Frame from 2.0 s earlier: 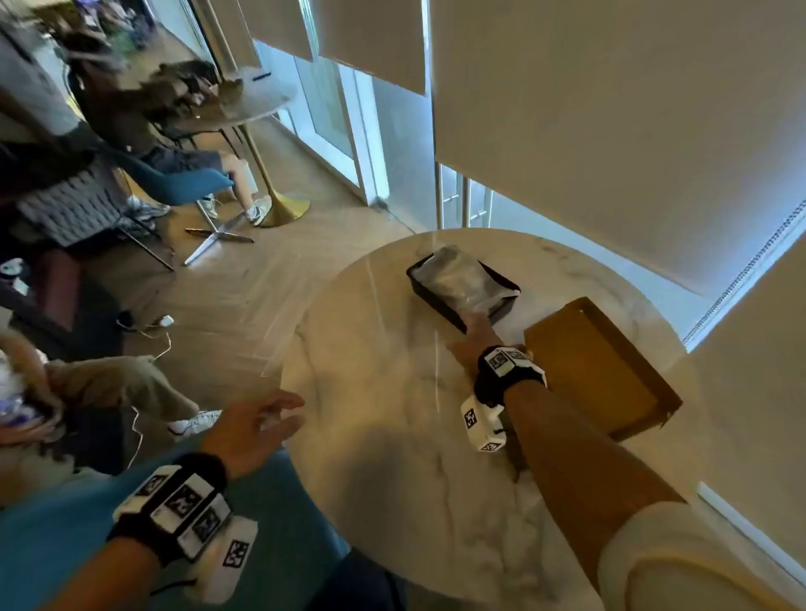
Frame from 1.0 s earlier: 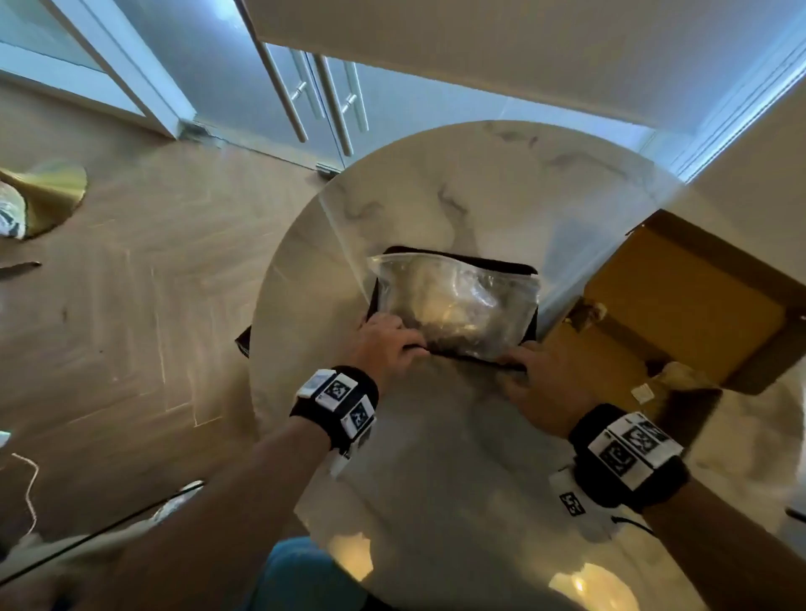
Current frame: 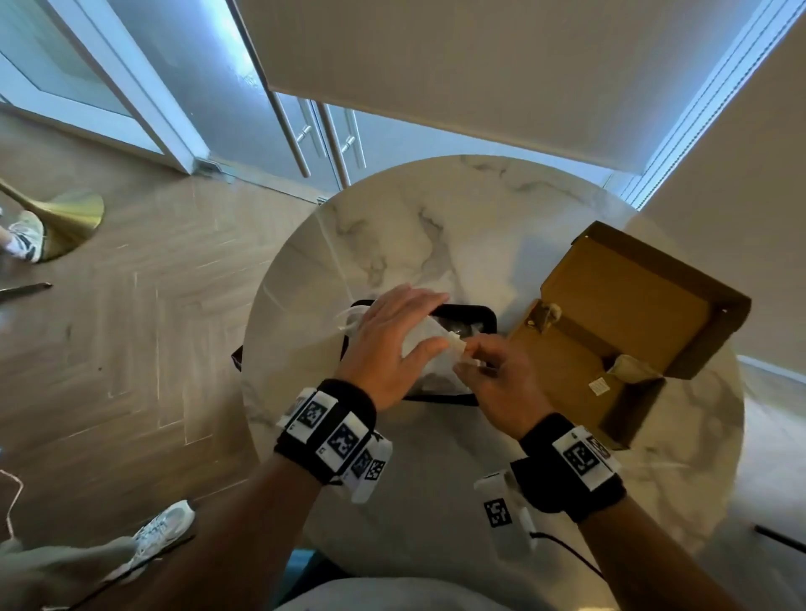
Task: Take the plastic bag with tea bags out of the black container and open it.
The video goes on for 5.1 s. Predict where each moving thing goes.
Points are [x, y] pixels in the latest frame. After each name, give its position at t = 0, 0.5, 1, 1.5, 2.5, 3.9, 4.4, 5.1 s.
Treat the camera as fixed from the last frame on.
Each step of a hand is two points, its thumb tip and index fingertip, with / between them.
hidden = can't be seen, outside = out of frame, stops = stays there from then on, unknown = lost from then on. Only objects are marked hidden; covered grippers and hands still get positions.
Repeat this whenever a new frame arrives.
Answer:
black plastic container: [428, 353] [428, 353] [428, 353] [428, 353] [426, 361] [426, 209] stops
clear plastic zip bag: [422, 353] [425, 359] [426, 337] [405, 312] [355, 318] [342, 314] [409, 325] [424, 332]
left hand: [445, 336]/[447, 297] [431, 324]/[436, 322] [397, 284]/[396, 288] [364, 255]/[357, 246] [270, 299]/[273, 280] [254, 282]/[275, 271] [346, 300]/[353, 284] [433, 326]/[436, 295]
right hand: [456, 365]/[457, 368] [458, 331]/[442, 335] [429, 369]/[444, 360] [434, 324]/[438, 322] [377, 365]/[396, 363] [401, 332]/[417, 283] [437, 347]/[444, 335] [567, 401]/[568, 393]

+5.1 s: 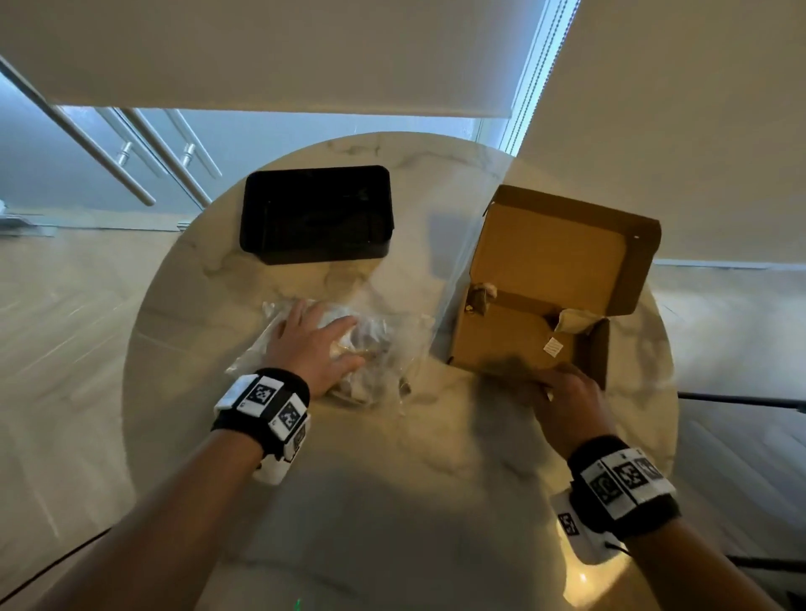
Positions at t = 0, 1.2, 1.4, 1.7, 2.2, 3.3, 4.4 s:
clear plastic zip bag: [353, 353] [351, 380] [351, 402] [353, 405] [344, 436] [334, 434] [324, 415]
brown cardboard box: [552, 290] [528, 330] stops
left hand: [361, 353]/[352, 314] [372, 334]/[382, 307] [381, 359]/[391, 342] [385, 372]/[399, 346] [375, 400]/[381, 379] [344, 396]/[355, 384] [313, 374]/[320, 359]
right hand: [524, 384]/[520, 373] [374, 356]/[374, 355] [375, 376]/[380, 372] [391, 389]/[387, 375] [380, 404]/[374, 395] [355, 416]/[359, 391] [348, 373]/[348, 371]

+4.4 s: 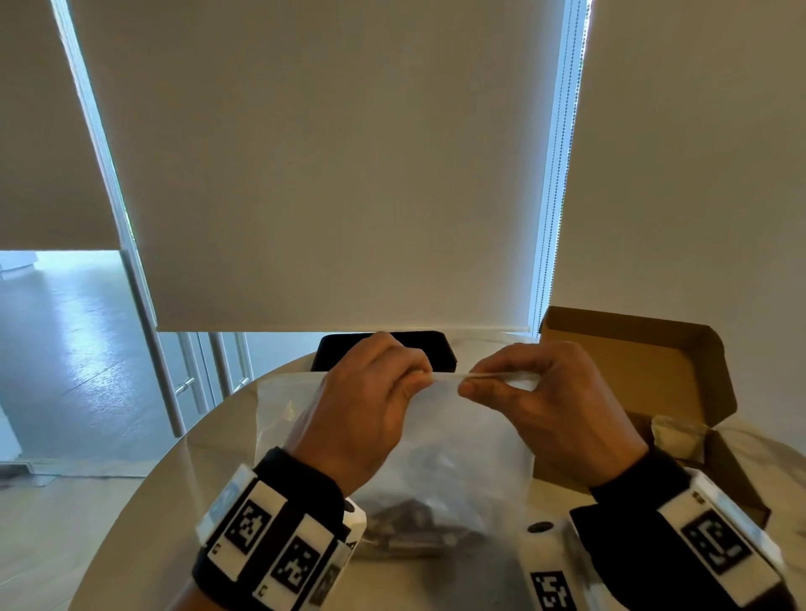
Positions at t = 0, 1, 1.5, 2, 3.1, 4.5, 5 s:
clear plastic zip bag: [428, 460] [425, 462] [419, 470] [408, 477] [394, 470] [395, 464] [381, 449]
left hand: [425, 371]/[427, 373] [416, 373]/[422, 376] [407, 382]/[412, 381] [400, 383]/[405, 386] [364, 375]/[372, 381] [342, 416]/[364, 345] [292, 417]/[324, 349]
right hand: [462, 380]/[460, 381] [457, 384]/[454, 385] [436, 387]/[430, 389] [408, 386]/[406, 392] [425, 383]/[417, 386] [460, 534]/[456, 381] [445, 337]/[443, 343]

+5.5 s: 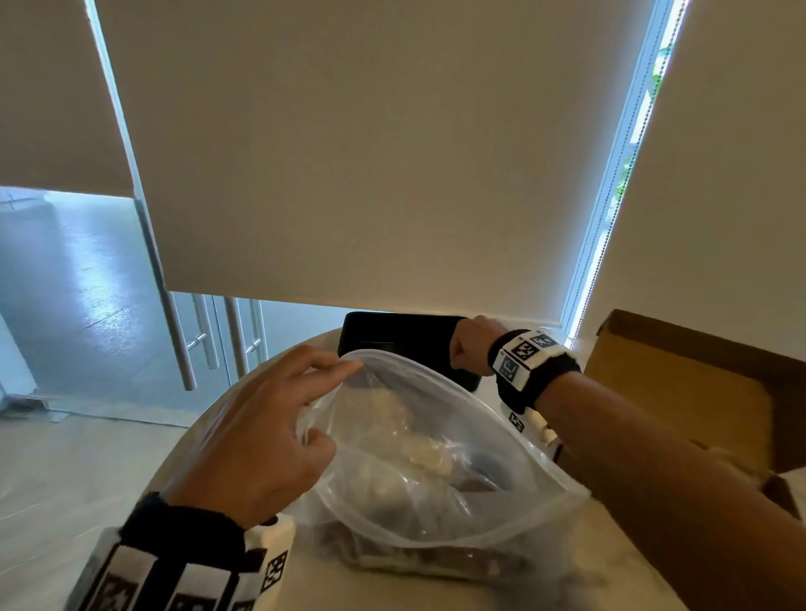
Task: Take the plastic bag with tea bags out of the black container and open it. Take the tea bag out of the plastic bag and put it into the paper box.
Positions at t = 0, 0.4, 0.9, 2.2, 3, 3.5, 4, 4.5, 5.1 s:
black plastic container: [405, 345] [425, 326] stops
clear plastic zip bag: [435, 469] [433, 464] [433, 471] [426, 441] [417, 447] [426, 451] [437, 398] [459, 370] [444, 369]
left hand: [328, 434]/[370, 365] [333, 434]/[373, 369] [327, 435]/[371, 372] [351, 426]/[373, 356] [334, 434]/[372, 358] [334, 434]/[372, 360] [370, 433]/[408, 358] [386, 428]/[416, 340] [385, 433]/[418, 353]
right hand: [452, 361]/[454, 363] [465, 333]/[465, 337] [450, 447]/[453, 453] [468, 344]/[476, 352] [452, 292]/[439, 298] [433, 369]/[433, 374] [441, 298]/[436, 309] [498, 215]/[478, 231] [496, 212]/[472, 224]

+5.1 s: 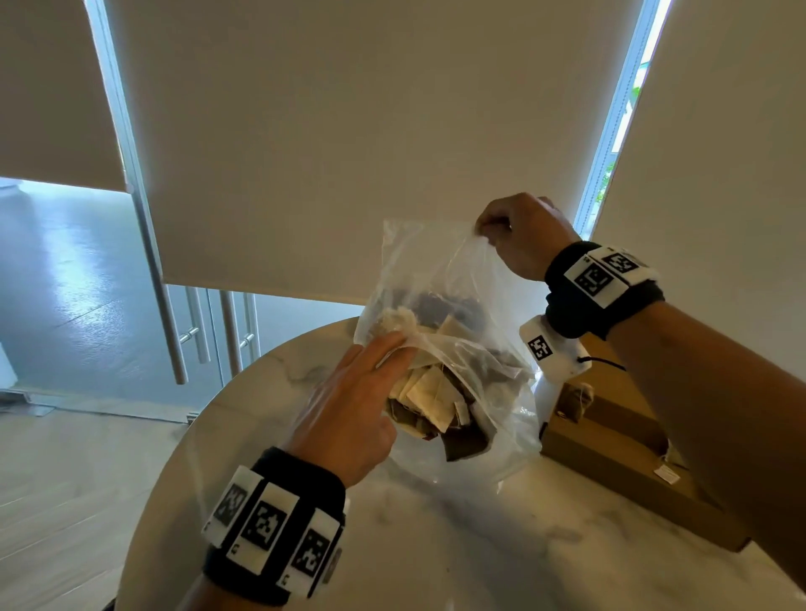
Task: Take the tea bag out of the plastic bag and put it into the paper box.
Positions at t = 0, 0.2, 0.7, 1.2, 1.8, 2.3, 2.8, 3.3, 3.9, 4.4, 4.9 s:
clear plastic zip bag: [447, 353] [441, 353] [426, 375] [424, 414] [477, 449] [477, 465] [460, 472] [467, 436] [513, 437] [511, 476] [557, 513]
brown cardboard box: [642, 447] [642, 447] [642, 447] [642, 447] [666, 418] [644, 433] [656, 431] stops
bunch of tea bags: hidden hidden [419, 435] [419, 435] [419, 435] [419, 435] [419, 435] [452, 462] [436, 454] [443, 370] [466, 288]
left hand: [396, 407]/[426, 336] [395, 409]/[424, 337] [393, 414]/[423, 355] [369, 419]/[413, 361] [394, 438]/[421, 360] [393, 438]/[423, 364] [390, 437]/[418, 363] [469, 483]/[490, 481] [436, 459]/[473, 452] [491, 404]/[494, 392] [512, 325]/[523, 310]
right hand: [494, 215]/[472, 225] [489, 217]/[470, 225] [468, 258]/[456, 267] [478, 455]/[471, 446] [614, 474]/[601, 443] [676, 519]/[651, 511] [501, 454]/[481, 438] [527, 453]/[498, 435] [524, 456]/[499, 426] [517, 454]/[495, 451] [505, 467]/[496, 371]

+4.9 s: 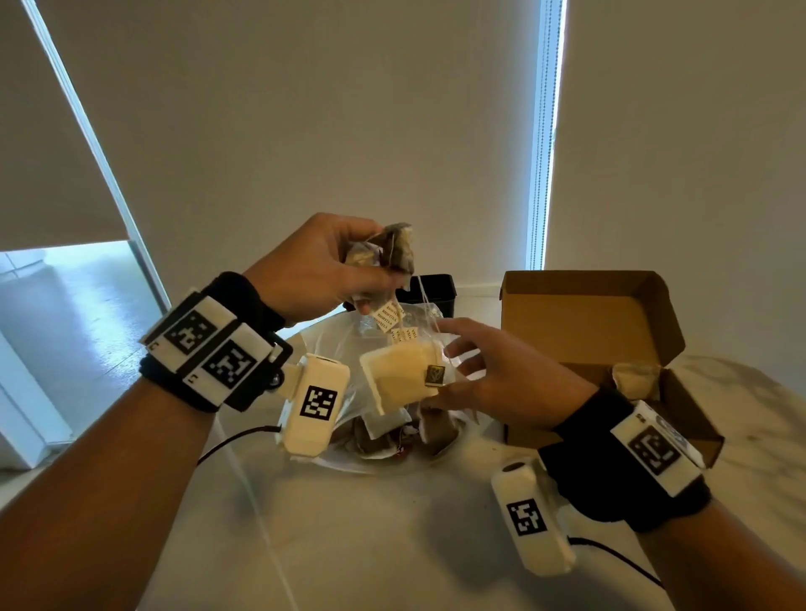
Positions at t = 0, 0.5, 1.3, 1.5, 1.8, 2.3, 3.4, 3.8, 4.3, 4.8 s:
bunch of tea bags: [384, 258] [373, 260] [364, 281] [388, 333] [411, 336] [382, 334] [411, 354] [405, 343] [345, 324] [374, 336]
tea bag with string and tag: hidden hidden [431, 370] [463, 344] [463, 333] [509, 336] [457, 376] [454, 359] [397, 315] [418, 336]
left hand: [402, 278]/[411, 264] [394, 280]/[400, 269] [377, 295]/[381, 285] [385, 321]/[387, 314] [441, 361]/[432, 321] [398, 327]/[405, 311] [441, 355]/[435, 362] [431, 345]/[422, 363] [373, 313]/[374, 325] [396, 329]/[385, 344]
right hand: [428, 400]/[421, 324] [383, 413]/[379, 388] [395, 390]/[392, 387] [425, 362]/[417, 364] [420, 342]/[411, 344] [488, 295]/[465, 311] [440, 344]/[440, 345] [462, 343]/[454, 302] [460, 383]/[455, 389] [483, 348]/[473, 328]

